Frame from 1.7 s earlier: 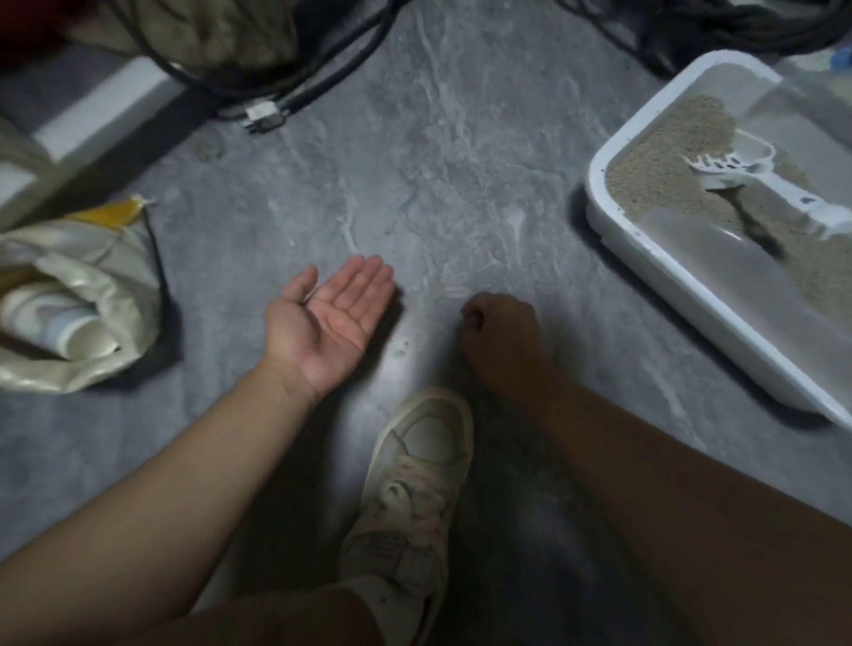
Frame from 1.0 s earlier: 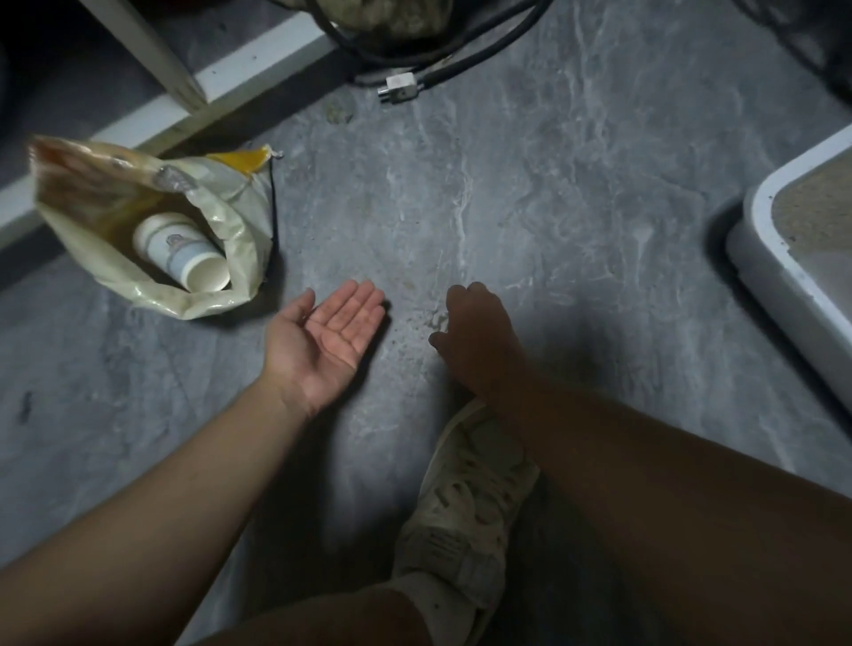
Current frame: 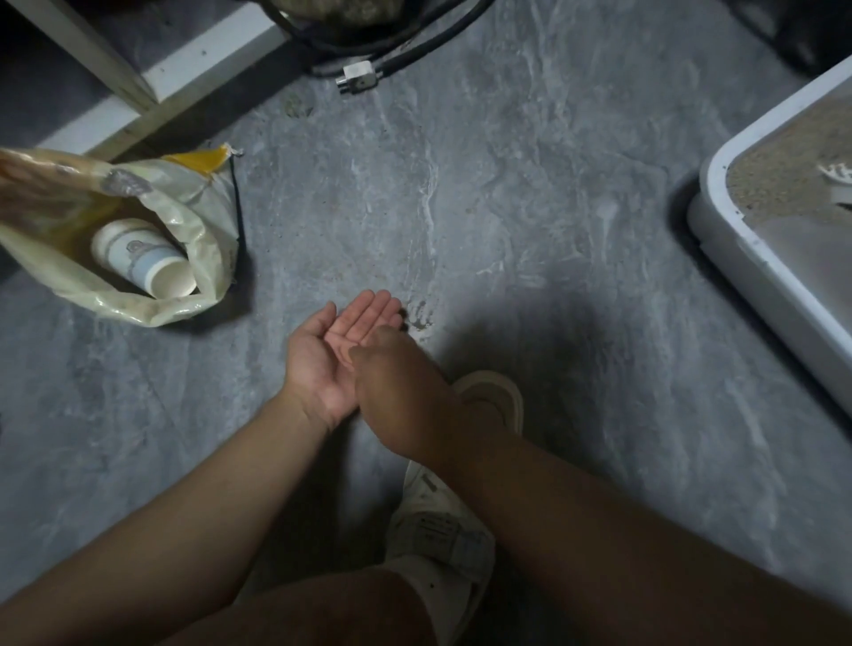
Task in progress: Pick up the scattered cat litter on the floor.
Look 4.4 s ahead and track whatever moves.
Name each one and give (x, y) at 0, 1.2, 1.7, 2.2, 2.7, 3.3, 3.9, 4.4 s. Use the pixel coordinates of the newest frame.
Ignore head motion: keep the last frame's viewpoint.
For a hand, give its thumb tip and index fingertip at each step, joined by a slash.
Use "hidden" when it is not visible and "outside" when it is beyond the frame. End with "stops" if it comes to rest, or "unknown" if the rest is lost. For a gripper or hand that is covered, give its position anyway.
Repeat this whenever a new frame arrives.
left hand: (338, 312)/(379, 303) (323, 294)/(359, 283) (328, 296)/(365, 288) (328, 301)/(366, 292) (338, 301)/(376, 293) (342, 294)/(374, 283) (325, 300)/(359, 289) (327, 297)/(362, 287)
right hand: (421, 391)/(431, 387) (421, 353)/(428, 309) (424, 333)/(422, 302) (433, 319)/(438, 325) (404, 324)/(401, 311) (435, 304)/(431, 303) (429, 306)/(434, 303) (423, 294)/(414, 290)

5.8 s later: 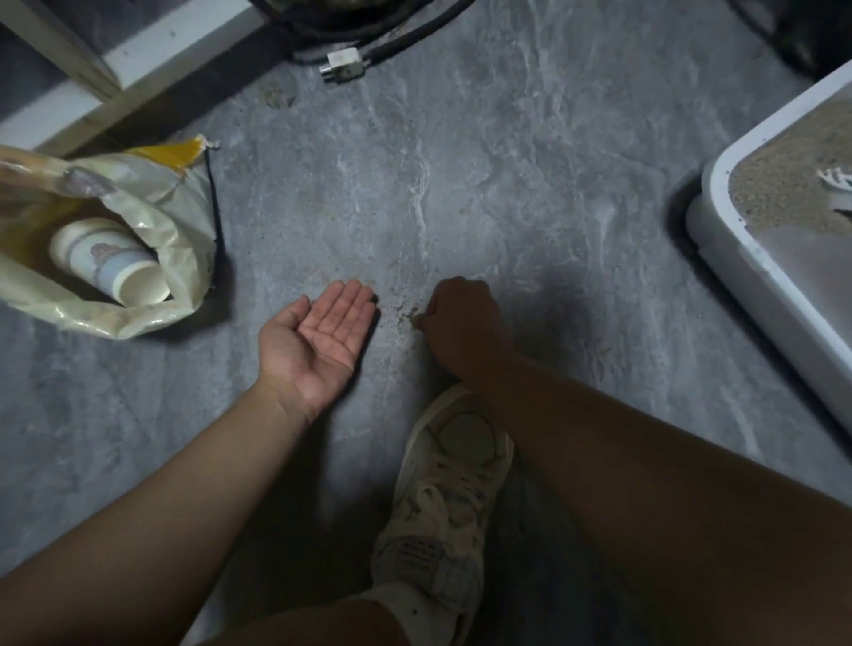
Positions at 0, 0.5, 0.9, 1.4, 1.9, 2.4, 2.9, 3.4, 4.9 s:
loose cat litter pellets: (406, 316) (406, 316) (406, 316) (406, 316) (406, 316) (406, 316) hidden hidden (573, 319)
left hand: (315, 303)/(349, 291) (311, 305)/(348, 293) (311, 302)/(349, 290) (333, 298)/(371, 286) (346, 289)/(384, 275) (329, 304)/(365, 292) (324, 302)/(362, 289) (422, 273)/(462, 263) (601, 282)/(640, 293)
right hand: (418, 316)/(433, 311) (402, 308)/(414, 295) (390, 296)/(385, 285) (340, 373)/(356, 351) (382, 315)/(371, 298) (419, 314)/(435, 293) (401, 311)/(399, 293) (406, 337)/(411, 334) (728, 370)/(736, 352)

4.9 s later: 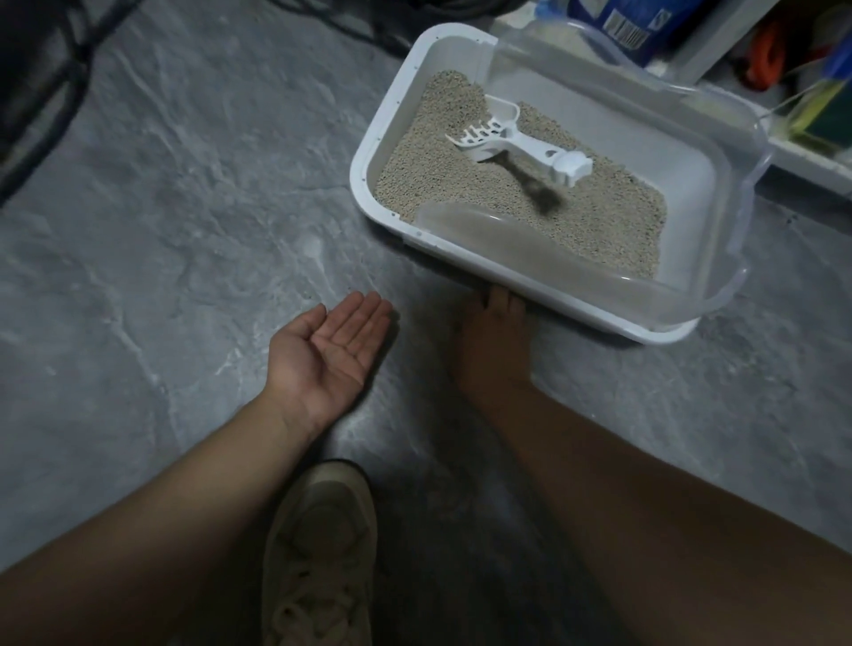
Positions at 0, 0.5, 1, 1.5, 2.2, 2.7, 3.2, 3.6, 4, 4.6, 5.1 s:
loose cat litter pellets: (333, 354) (341, 360) (340, 360) (351, 363) (339, 368) (340, 369) (340, 369) (339, 368) (340, 373) stops
left hand: (330, 314)/(368, 305) (337, 316)/(375, 309) (336, 316)/(373, 309) (351, 318)/(389, 311) (342, 325)/(379, 316) (340, 325)/(380, 318) (341, 324)/(382, 317) (340, 323)/(379, 316) (341, 327)/(380, 319) (334, 332)/(376, 325) (334, 334)/(371, 326)
right hand: (473, 327)/(476, 306) (456, 308)/(456, 295) (431, 325)/(437, 313) (397, 351)/(390, 342) (465, 333)/(471, 311) (443, 331)/(449, 300) (439, 332)/(447, 305) (441, 332)/(442, 311) (404, 345)/(396, 335) (454, 335)/(466, 304) (440, 340)/(438, 307)

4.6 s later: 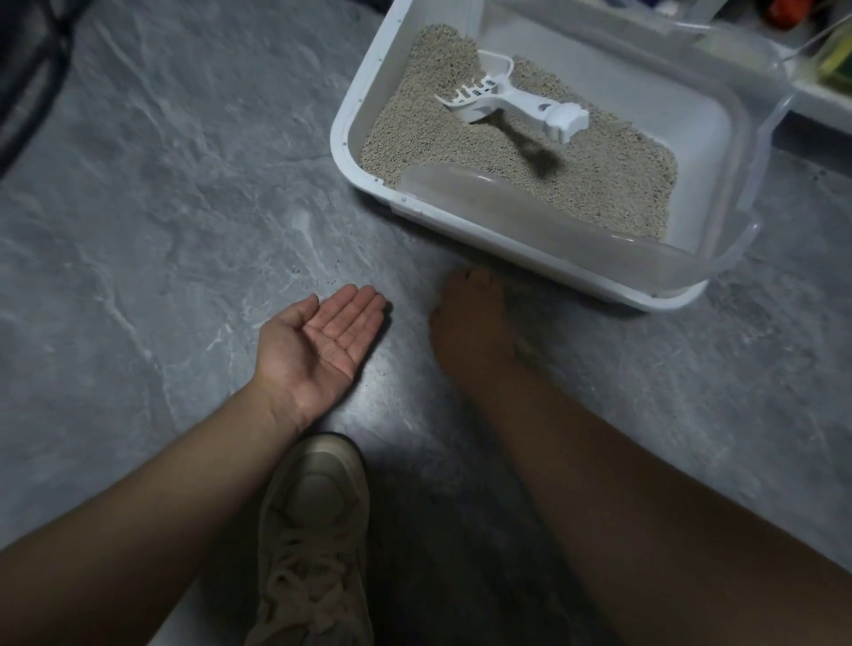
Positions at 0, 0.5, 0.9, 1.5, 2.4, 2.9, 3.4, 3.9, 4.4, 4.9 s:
loose cat litter pellets: (325, 349) (325, 350) hidden hidden (323, 351) (347, 362) (339, 354) (331, 354) stops
left hand: (322, 305)/(364, 297) (322, 307)/(360, 299) (337, 310)/(373, 297) (332, 297)/(373, 288) (325, 305)/(366, 296) (355, 312)/(396, 305) (343, 309)/(384, 301) (335, 306)/(376, 297) (340, 304)/(378, 296) (333, 301)/(375, 295)
right hand: (445, 306)/(459, 275) (431, 312)/(429, 278) (330, 353)/(328, 343) (355, 347)/(350, 324) (487, 360)/(490, 345) (363, 360)/(358, 346) (457, 397)/(495, 346) (460, 404)/(487, 355) (451, 360)/(472, 315) (452, 327)/(464, 275)

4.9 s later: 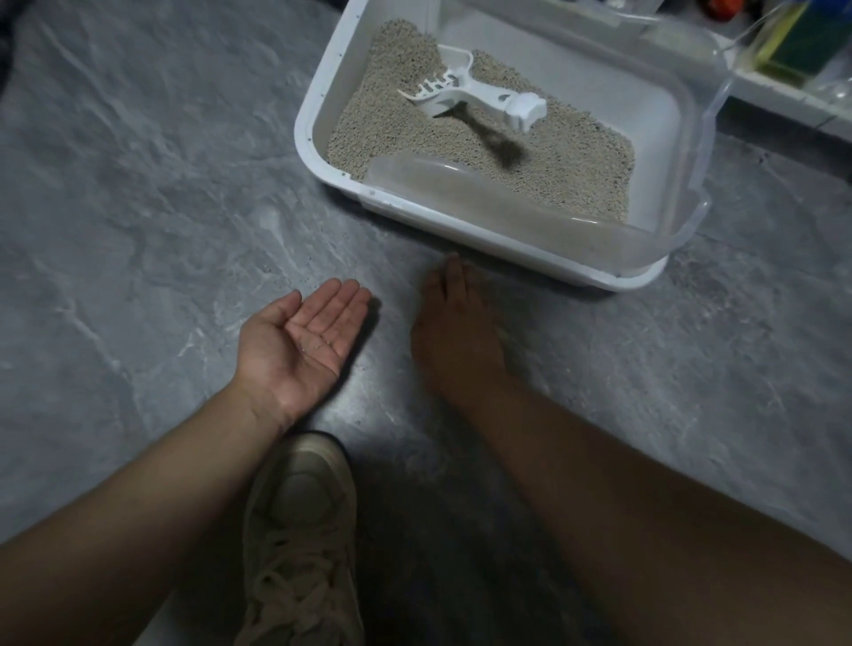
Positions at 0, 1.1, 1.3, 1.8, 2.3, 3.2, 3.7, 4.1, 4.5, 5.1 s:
left hand: (307, 298)/(350, 290) (290, 299)/(331, 287) (295, 303)/(335, 291) (300, 305)/(342, 294) (300, 297)/(338, 288) (306, 290)/(344, 282) (297, 292)/(334, 283) (293, 299)/(331, 289) (305, 292)/(345, 282) (291, 294)/(332, 283)
right hand: (428, 318)/(437, 266) (442, 304)/(437, 262) (439, 304)/(427, 263) (424, 304)/(409, 284) (391, 291)/(406, 265) (388, 295)/(395, 296) (411, 296)/(421, 280) (384, 299)/(398, 276) (357, 312)/(362, 312) (412, 305)/(412, 280)

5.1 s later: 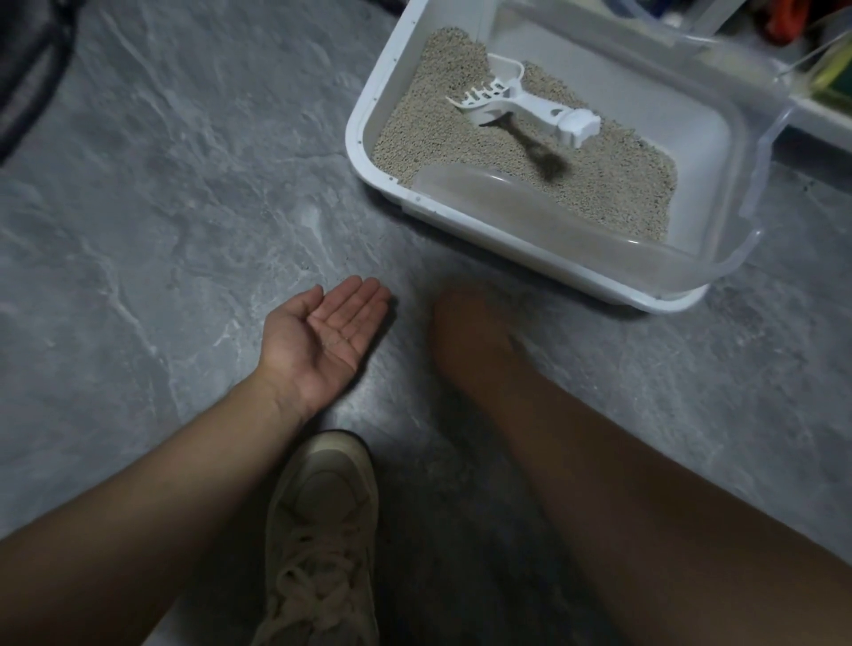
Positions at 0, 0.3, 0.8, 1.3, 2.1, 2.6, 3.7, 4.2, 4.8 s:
loose cat litter pellets: (329, 342) (336, 350) (335, 349) (335, 348) (336, 349) (340, 353) (309, 289) hidden hidden
left hand: (328, 294)/(369, 286) (336, 301)/(379, 292) (335, 302)/(373, 295) (333, 299)/(371, 294) (338, 303)/(374, 297) (337, 308)/(375, 301) (319, 229)/(380, 210) unknown
right hand: (445, 313)/(446, 287) (352, 326)/(357, 325) (449, 316)/(454, 289) (430, 324)/(425, 301) (452, 327)/(465, 301) (448, 341)/(446, 309) (315, 271)/(312, 266) unknown

